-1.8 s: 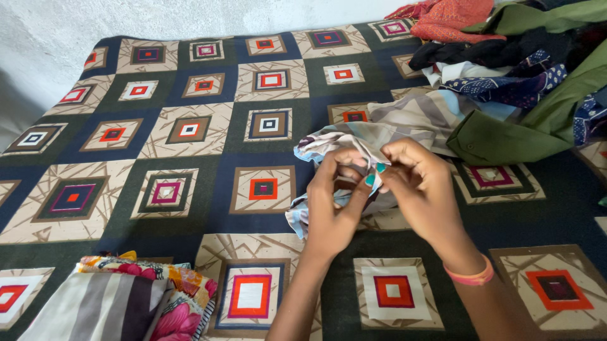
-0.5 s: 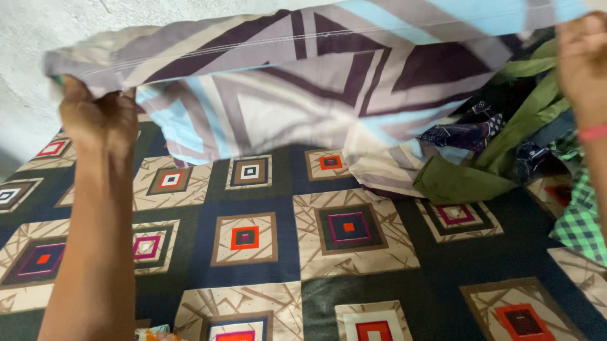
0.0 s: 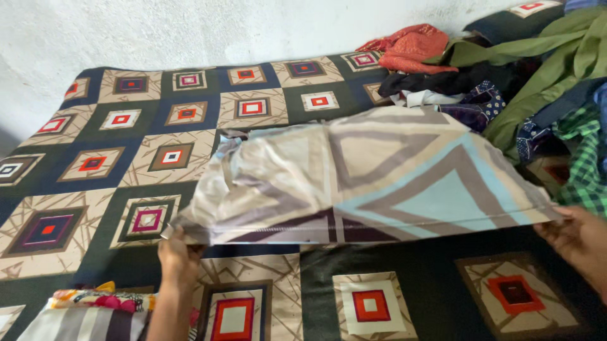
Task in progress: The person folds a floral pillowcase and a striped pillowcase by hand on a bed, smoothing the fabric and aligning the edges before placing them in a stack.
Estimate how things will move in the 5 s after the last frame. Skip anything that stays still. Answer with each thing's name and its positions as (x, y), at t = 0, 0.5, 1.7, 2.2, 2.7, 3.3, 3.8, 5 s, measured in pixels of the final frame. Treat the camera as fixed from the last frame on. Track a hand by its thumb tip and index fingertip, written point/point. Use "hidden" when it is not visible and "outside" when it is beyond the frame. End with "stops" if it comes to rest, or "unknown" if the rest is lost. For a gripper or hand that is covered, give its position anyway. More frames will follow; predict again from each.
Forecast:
purple, blue and beige geometric striped pillowcase: (346, 180) (339, 192) (327, 179) (335, 182) (378, 161) (366, 170) (331, 124) (324, 195)
left hand: (178, 225)/(184, 217) (244, 196)/(239, 194) (323, 200)/(327, 184) (342, 221)/(331, 205) (276, 206)/(252, 208) (244, 179)/(257, 169) outside (238, 258)/(252, 246)
right hand: (561, 207)/(548, 208) (445, 171)/(444, 163) (338, 201)/(327, 186) (362, 195)/(362, 184) (488, 147)/(498, 157) (466, 140)/(472, 148) (524, 16)/(529, 18) (420, 235)/(407, 229)

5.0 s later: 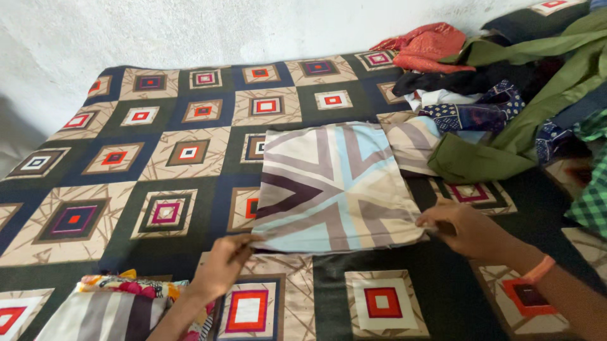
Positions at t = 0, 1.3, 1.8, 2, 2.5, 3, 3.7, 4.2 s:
purple, blue and beige geometric striped pillowcase: (334, 189) (352, 244) (345, 236) (348, 241) (351, 239) (351, 240) (340, 240) (324, 237)
crumpled beige, purple and blue striped cloth: (414, 142) (414, 142) (409, 116) (410, 131) stops
left hand: (249, 250)/(263, 239) (334, 231)/(324, 201) (334, 229)/(324, 199) (334, 230)/(325, 199) (338, 229)/(327, 200) (336, 228)/(325, 199) (321, 214)/(322, 209) (308, 212)/(297, 192)
right hand: (431, 231)/(417, 225) (417, 185)/(415, 181) (405, 153)/(402, 153) (394, 156)/(402, 153) (396, 155)/(401, 158) (399, 176)/(406, 180) (358, 194)/(354, 179) (336, 249)/(355, 243)

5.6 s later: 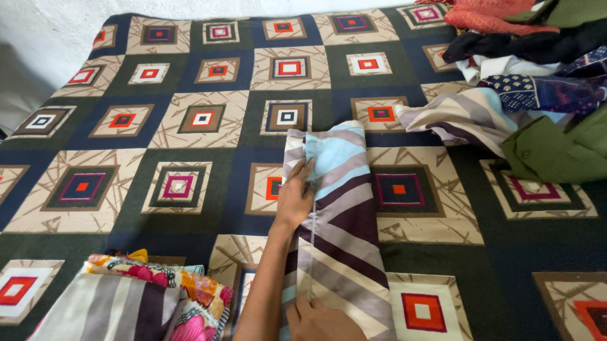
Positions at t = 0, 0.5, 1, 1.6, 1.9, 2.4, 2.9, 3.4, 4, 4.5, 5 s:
purple, blue and beige geometric striped pillowcase: (337, 227) (333, 231) (335, 241) (339, 242) (340, 243) (348, 246) (343, 239) (343, 239) (342, 238) (342, 241) (340, 246)
left hand: (308, 189)/(311, 159) (310, 189)/(308, 162) (314, 189)/(309, 164) (314, 191)/(311, 170) (316, 201)/(310, 168) (308, 197)/(311, 169) (336, 199)/(329, 172) (355, 206)/(332, 169) (355, 205)/(332, 169) (327, 209)/(334, 177) (329, 212)/(333, 191)
right hand: (299, 326)/(302, 307) (300, 326)/(300, 313) (304, 334)/(295, 311) outside outside (327, 266)/(322, 233) (341, 193)/(337, 164) (335, 153)/(336, 130) (313, 147)/(300, 136) (344, 259)/(340, 218) outside/(306, 326)

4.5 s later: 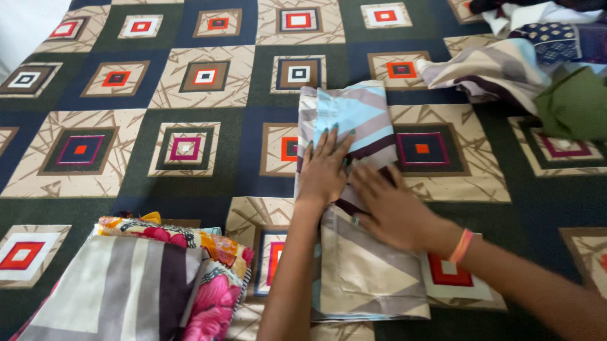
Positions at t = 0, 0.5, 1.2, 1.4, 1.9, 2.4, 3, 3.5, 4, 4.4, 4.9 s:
purple, blue and beige geometric striped pillowcase: (358, 199) (360, 201) (358, 206) (360, 207) (368, 191) (367, 188) (361, 189) (368, 200) (365, 210) stops
left hand: (343, 168)/(350, 135) (346, 170)/(349, 149) (302, 251)/(319, 200) (308, 258)/(335, 217) (325, 247)/(330, 252) (314, 230)/(310, 232) (288, 226)/(292, 201) (299, 240)/(329, 221) (325, 219)/(321, 220) (306, 218)/(283, 184) (315, 230)/(324, 194)
right hand: (361, 216)/(357, 176) outside/(329, 276) (418, 265)/(376, 244) (422, 267)/(383, 255) (430, 216)/(426, 229) (421, 215)/(416, 201) (437, 195)/(434, 171) (422, 229)/(406, 215) (412, 200)/(414, 195) (417, 199)/(421, 171) (412, 200)/(413, 187)

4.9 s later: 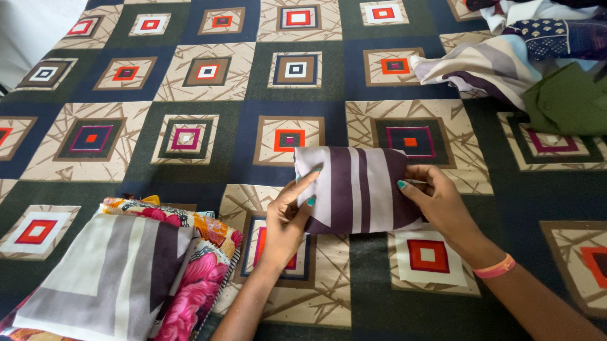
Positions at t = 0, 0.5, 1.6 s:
left hand: (309, 209)/(317, 174) (311, 211)/(313, 175) (371, 206)/(363, 159)
right hand: (403, 185)/(406, 173) (401, 178)/(396, 165) (372, 205)/(372, 161)

